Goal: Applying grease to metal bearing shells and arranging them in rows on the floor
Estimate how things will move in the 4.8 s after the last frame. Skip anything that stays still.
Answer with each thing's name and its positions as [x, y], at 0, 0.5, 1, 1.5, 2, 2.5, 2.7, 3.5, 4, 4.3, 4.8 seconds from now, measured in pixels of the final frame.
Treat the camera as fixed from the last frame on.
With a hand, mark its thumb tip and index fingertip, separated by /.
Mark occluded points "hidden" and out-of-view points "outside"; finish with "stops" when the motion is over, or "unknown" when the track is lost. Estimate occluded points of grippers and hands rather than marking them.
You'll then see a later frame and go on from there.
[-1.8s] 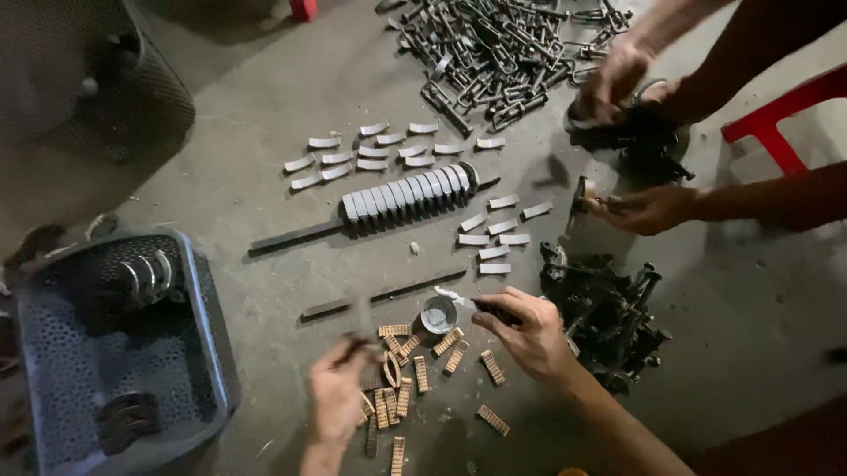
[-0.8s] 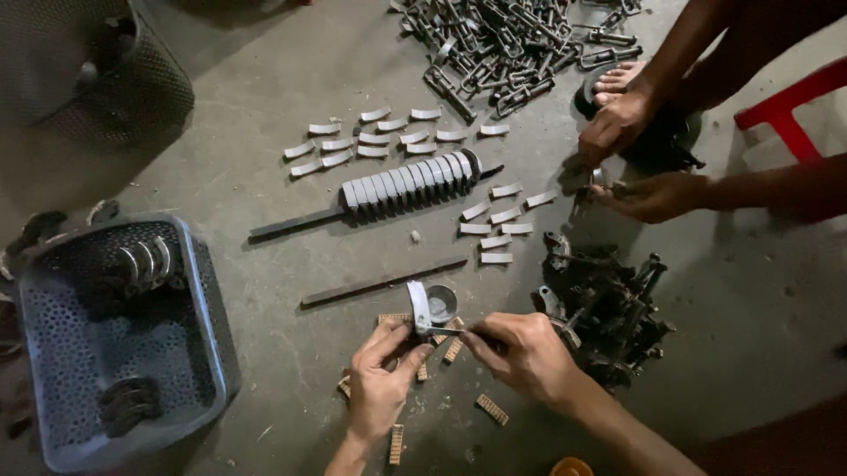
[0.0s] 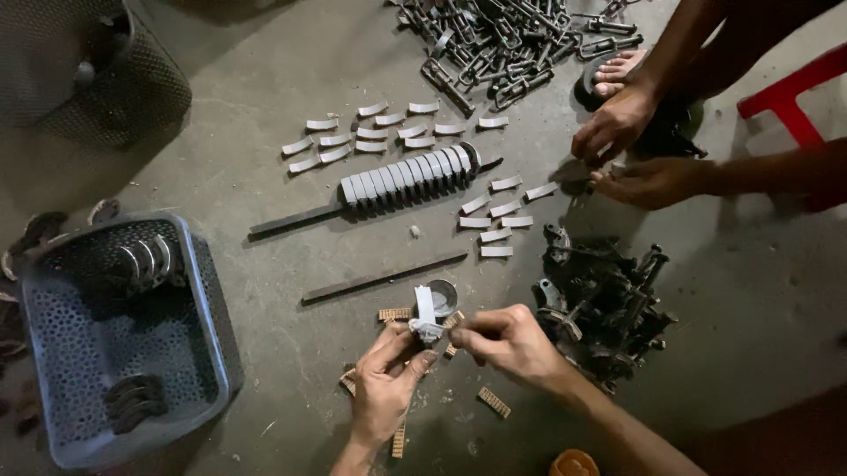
small metal grease spatula: [445, 329] [453, 329] [454, 316] [461, 310] [480, 318] [468, 313] [472, 309] [450, 292] [452, 325] [454, 315] [456, 328]
curved metal bearing shell: [426, 312] [420, 307] [428, 320] [435, 334] [322, 215] [337, 192] stops
curved metal bearing shell: hidden hidden hidden hidden hidden hidden hidden [193, 333] [418, 311] stops
left hand: [433, 356]/[435, 332] [427, 348]/[425, 330] [427, 360]/[429, 335] [424, 372]/[430, 345] [331, 239]/[323, 232] [317, 260]/[319, 256] [133, 350]/[154, 329] [206, 364]/[204, 367] [431, 354]/[429, 333] stops
right hand: [458, 341]/[455, 341] [465, 338]/[463, 339] [465, 325]/[468, 332] [470, 316]/[475, 329] [494, 331]/[485, 336] [482, 326]/[477, 330] [481, 318]/[481, 320] [460, 306]/[457, 293] [462, 338]/[457, 334] [467, 328]/[462, 325] [473, 338]/[469, 335]

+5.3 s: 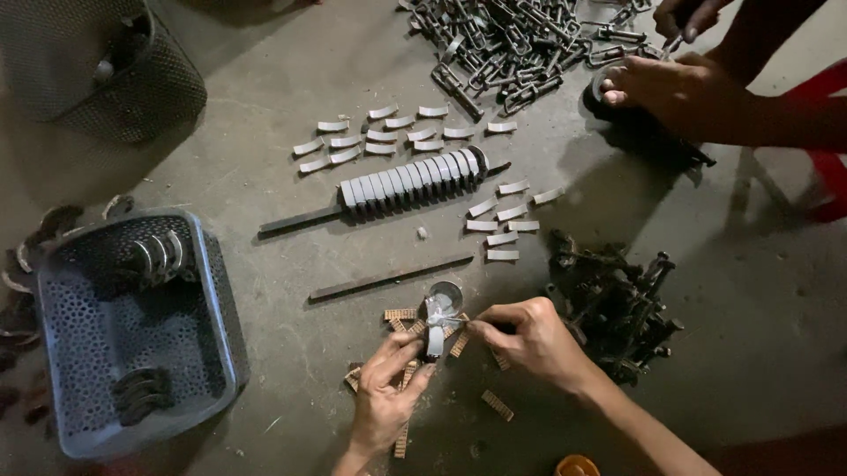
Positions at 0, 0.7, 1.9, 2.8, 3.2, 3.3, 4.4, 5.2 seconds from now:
small metal grease spatula: [463, 320] [485, 288] [488, 322] [462, 296] [465, 321] [460, 327] [469, 329] [478, 315]
curved metal bearing shell: [435, 328] [434, 329] [337, 197] stops
curved metal bearing shell: hidden hidden [82, 349] [256, 332] [426, 309] [432, 311] [437, 312] [448, 334]
left hand: [433, 371]/[438, 348] [430, 371]/[436, 348] [102, 334]/[96, 343] [247, 344]/[255, 340] [433, 353]/[434, 329] [438, 354]/[440, 333] [446, 356]/[446, 336] [439, 370]/[445, 343]
right hand: [474, 333]/[473, 331] [493, 302]/[484, 312] [495, 332]/[493, 337] [468, 308]/[468, 293] [474, 330]/[470, 335] [470, 337]/[467, 342] [480, 339]/[476, 337] [482, 321]/[485, 331]

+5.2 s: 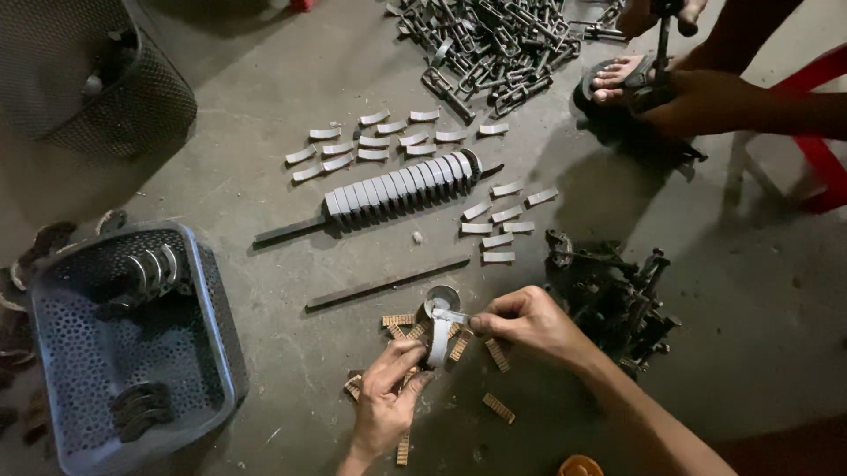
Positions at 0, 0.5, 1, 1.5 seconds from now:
curved metal bearing shell: [438, 341] [421, 327] [297, 221] [309, 208]
left hand: [431, 377]/[436, 350] [424, 368]/[431, 346] [310, 247]/[304, 241] [307, 284]/[303, 275]
right hand: [473, 326]/[476, 337] [479, 335]/[470, 315] [486, 347]/[484, 330] [494, 349]/[490, 335]

